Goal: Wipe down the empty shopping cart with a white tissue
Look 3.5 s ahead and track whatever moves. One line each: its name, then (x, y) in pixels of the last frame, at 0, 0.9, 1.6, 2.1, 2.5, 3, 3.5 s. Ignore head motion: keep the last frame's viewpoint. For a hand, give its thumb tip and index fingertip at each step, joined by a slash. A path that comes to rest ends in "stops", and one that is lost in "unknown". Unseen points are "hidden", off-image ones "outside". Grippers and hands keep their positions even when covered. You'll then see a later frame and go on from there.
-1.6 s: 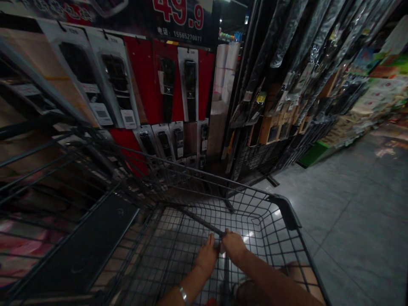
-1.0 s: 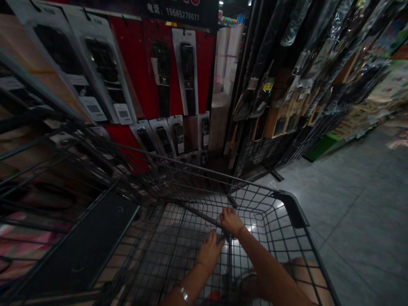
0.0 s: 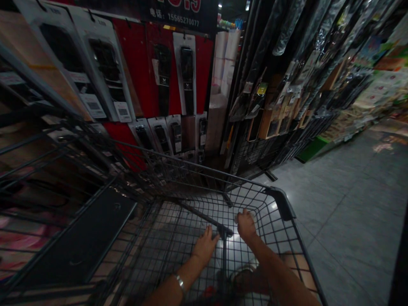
white tissue: (245, 215) (235, 223) (243, 237) (241, 216) (248, 214) (252, 239) hidden
right hand: (243, 221)/(240, 221) (236, 213)/(233, 210) (231, 235)/(228, 234) (229, 222)/(226, 221) (241, 221)/(239, 218) (241, 235)/(238, 232) unknown

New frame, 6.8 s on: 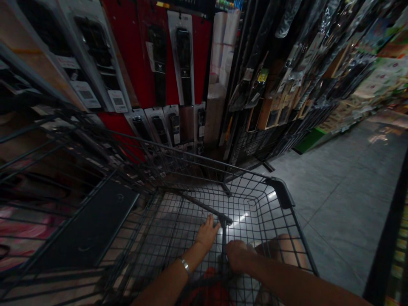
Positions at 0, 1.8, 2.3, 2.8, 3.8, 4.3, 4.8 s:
white tissue: hidden hidden hidden (234, 207) (235, 249) (236, 261) (230, 233)

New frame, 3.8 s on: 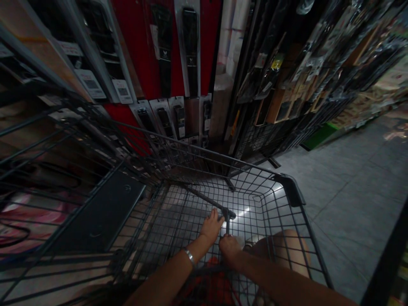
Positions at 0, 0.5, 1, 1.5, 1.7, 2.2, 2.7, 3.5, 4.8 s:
white tissue: (238, 242) (239, 253) (234, 226) (229, 204) hidden hidden hidden (232, 201) (217, 232)
left hand: (218, 223)/(223, 218) (217, 223)/(223, 217) (216, 222)/(221, 215) (217, 223)/(221, 217) (217, 222)/(221, 217) (217, 223)/(223, 217) (217, 223)/(223, 218) (217, 222)/(223, 217) (197, 272)/(203, 262)
right hand: (226, 255)/(220, 250) (226, 277)/(218, 270) unknown

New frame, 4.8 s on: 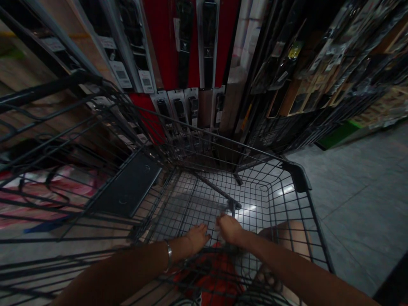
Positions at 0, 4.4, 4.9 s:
white tissue: (223, 214) (211, 243) (222, 228)
right hand: (223, 232)/(219, 226) (216, 257)/(212, 250) (225, 237)/(222, 233)

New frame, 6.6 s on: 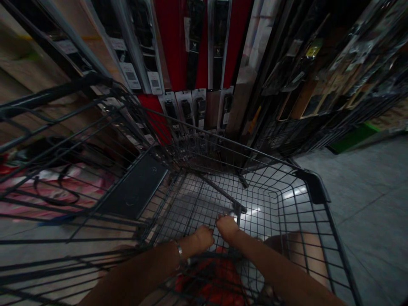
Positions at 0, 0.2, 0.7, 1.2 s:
white tissue: (223, 215) (217, 213) (223, 232) (235, 224)
right hand: (221, 225)/(217, 225) (216, 226)/(213, 221) (225, 243)/(225, 243) (241, 242)/(238, 236)

